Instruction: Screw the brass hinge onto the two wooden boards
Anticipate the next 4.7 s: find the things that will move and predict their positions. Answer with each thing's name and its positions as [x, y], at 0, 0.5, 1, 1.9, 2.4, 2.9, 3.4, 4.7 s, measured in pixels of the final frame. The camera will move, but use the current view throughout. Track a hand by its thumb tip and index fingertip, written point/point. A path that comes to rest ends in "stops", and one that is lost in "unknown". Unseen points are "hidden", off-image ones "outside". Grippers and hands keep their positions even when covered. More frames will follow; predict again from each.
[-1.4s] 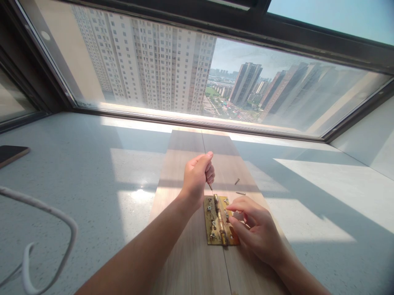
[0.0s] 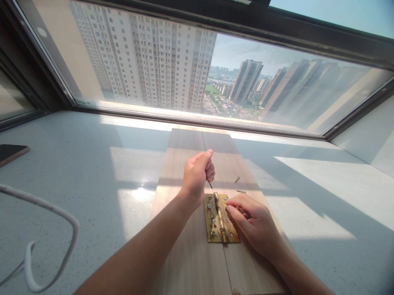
small black-handled screwdriver: [210, 184] [210, 184] [210, 184] [233, 201] [248, 192] [242, 195] [245, 189] [242, 191]
right hand: [229, 206]/[225, 212] [230, 205]/[227, 211] [228, 206]/[231, 215] [240, 197]/[235, 205] [250, 195]/[245, 204] [244, 198]/[244, 195] [242, 194]/[254, 205] [237, 198]/[243, 201]

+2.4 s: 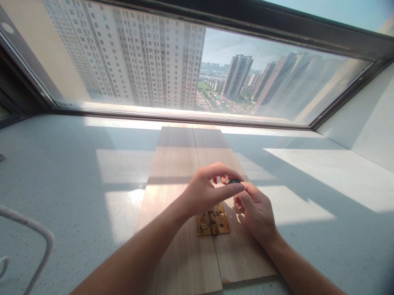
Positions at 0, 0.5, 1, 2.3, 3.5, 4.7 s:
small black-handled screwdriver: [232, 184] [225, 187] [229, 181] [227, 183] [225, 182] [224, 179]
left hand: [245, 186]/[246, 188] [239, 184]/[238, 181] [235, 181]/[236, 173] [234, 186]/[237, 180] [231, 183]/[234, 178] [228, 183]/[234, 180]
right hand: [237, 187]/[234, 195] [229, 189]/[230, 187] [228, 186]/[239, 196] [223, 190]/[230, 192] [221, 188]/[235, 195] [222, 189]/[236, 196]

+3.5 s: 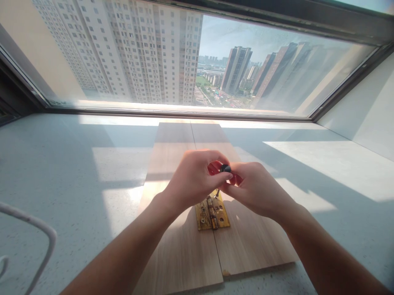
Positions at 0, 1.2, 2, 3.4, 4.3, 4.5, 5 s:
small black-handled screwdriver: [223, 175] [223, 173] [224, 178] [223, 184] [215, 189] [218, 191] [217, 184]
left hand: [230, 176]/[233, 172] [227, 176]/[233, 173] [225, 184]/[239, 184] [162, 181]/[167, 179] [149, 184]/[153, 184] [149, 185]/[154, 186] [211, 202]/[202, 171]
right hand: [220, 182]/[234, 188] [221, 183]/[235, 189] [220, 188]/[231, 193] [229, 186]/[224, 178] [233, 177]/[233, 189] [230, 188]/[235, 194] [195, 177]/[208, 169]

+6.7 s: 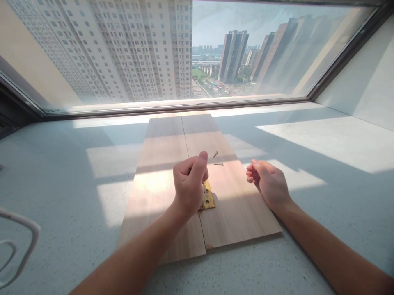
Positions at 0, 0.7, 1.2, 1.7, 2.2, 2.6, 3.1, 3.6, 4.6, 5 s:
left hand: [210, 151]/[195, 182] [204, 144]/[202, 176] [217, 146]/[191, 171] [209, 139]/[196, 175] [209, 130]/[205, 171] [220, 150]/[199, 182] [205, 140]/[188, 171] [211, 137]/[198, 172] [199, 137]/[193, 174] [206, 147]/[188, 177]
right hand: [251, 160]/[249, 170] [252, 159]/[249, 170] [250, 160]/[247, 171] [246, 163]/[246, 173] [246, 162]/[245, 173] [246, 164]/[245, 175] [245, 163]/[245, 175] [245, 165]/[246, 176] stops

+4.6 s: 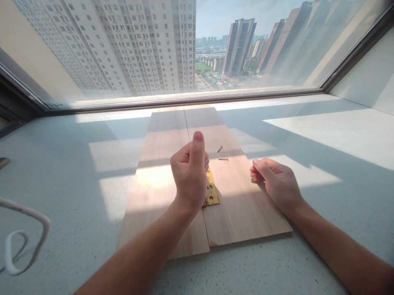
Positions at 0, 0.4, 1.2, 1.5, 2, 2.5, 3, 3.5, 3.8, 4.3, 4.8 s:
small black-handled screwdriver: hidden [201, 178] [202, 174] [208, 163] [203, 175] [201, 174] [200, 173] [199, 171] [199, 169] [201, 172] hidden
small metal screw: [223, 159] [223, 159] [223, 159] [223, 159] [223, 159] [223, 159] [223, 159] [223, 159] [223, 159] [217, 164] [210, 178]
left hand: [204, 127]/[197, 169] [212, 138]/[191, 172] [237, 151]/[195, 162] [226, 137]/[211, 158] [196, 145]/[194, 176] [217, 143]/[199, 177] [217, 152]/[202, 182] [214, 145]/[190, 173] [196, 132]/[192, 161] [205, 134]/[187, 169] [202, 137]/[190, 170]
right hand: [252, 160]/[253, 174] [251, 160]/[252, 174] [251, 159]/[253, 174] [251, 159]/[253, 175] [251, 160]/[253, 175] [251, 159]/[253, 175] [251, 160]/[252, 175] [247, 164]/[250, 176] [229, 162]/[230, 159] [222, 162]/[223, 169] [213, 178]/[213, 183]

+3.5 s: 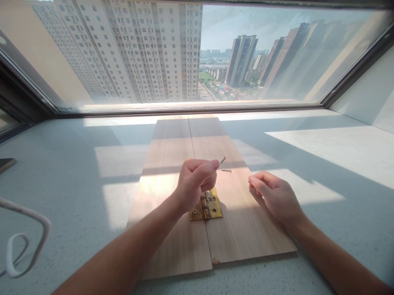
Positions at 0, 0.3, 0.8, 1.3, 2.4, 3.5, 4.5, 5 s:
small black-handled screwdriver: [206, 185] [206, 183] [208, 186] hidden [194, 186] [201, 184] [205, 179] [208, 176]
small metal screw: [226, 171] [226, 171] [221, 176] [214, 190] [211, 196] hidden hidden hidden
left hand: [222, 161]/[196, 185] [205, 147]/[198, 173] [213, 150]/[194, 181] [210, 152]/[196, 183] [204, 151]/[194, 176] [208, 155]/[200, 175] [208, 157]/[197, 185] [217, 151]/[213, 174]
right hand: [250, 177]/[253, 190] [233, 174]/[233, 171] [226, 175]/[227, 181] [218, 191]/[217, 195] [212, 199]/[221, 203] [218, 182]/[224, 193] [217, 181]/[222, 194] [224, 174]/[227, 189]

